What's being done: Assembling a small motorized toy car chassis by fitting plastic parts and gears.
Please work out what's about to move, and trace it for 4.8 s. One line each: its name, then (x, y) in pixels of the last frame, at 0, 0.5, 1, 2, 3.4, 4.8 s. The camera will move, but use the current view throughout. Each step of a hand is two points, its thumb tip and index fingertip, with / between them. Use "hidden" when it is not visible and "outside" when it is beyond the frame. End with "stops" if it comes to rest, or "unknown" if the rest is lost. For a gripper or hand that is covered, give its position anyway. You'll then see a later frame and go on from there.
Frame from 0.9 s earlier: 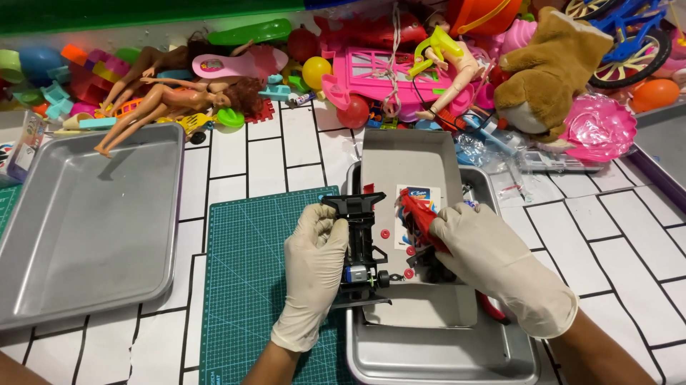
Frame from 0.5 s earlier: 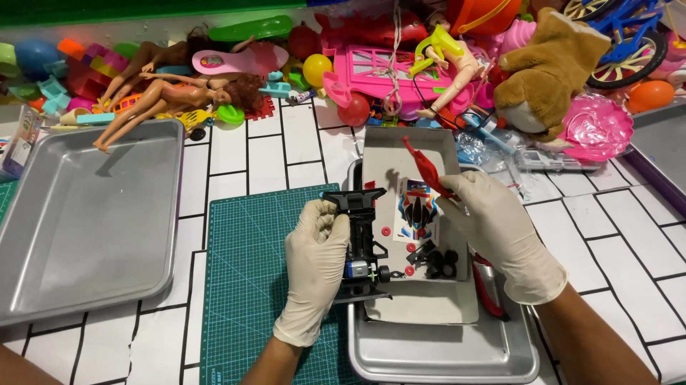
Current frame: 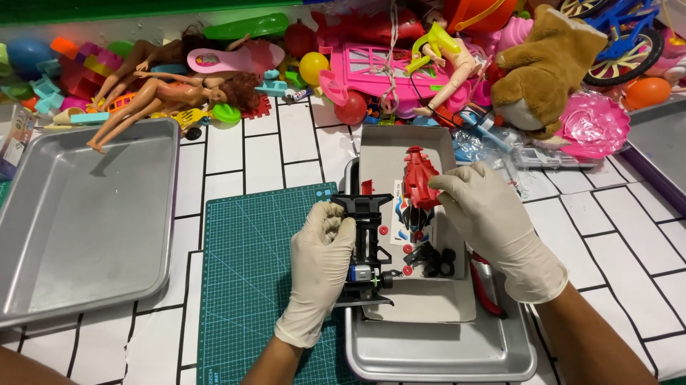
black toy car chassis: (363, 251) (361, 251) (362, 250) (356, 248) (360, 251) (395, 279)
small black plastic cover piece: (418, 255) hidden hidden hidden (406, 239) hidden
left hand: (347, 222)/(349, 215) (347, 221)/(344, 214) (347, 221)/(345, 213) (343, 220)/(340, 211) (346, 222)/(344, 214) (388, 248)/(385, 244)
right hand: (441, 200)/(431, 185) (419, 259)/(421, 250) (419, 262)/(416, 257) (427, 230)/(432, 227) (416, 244)/(419, 236) (408, 239)/(420, 247)

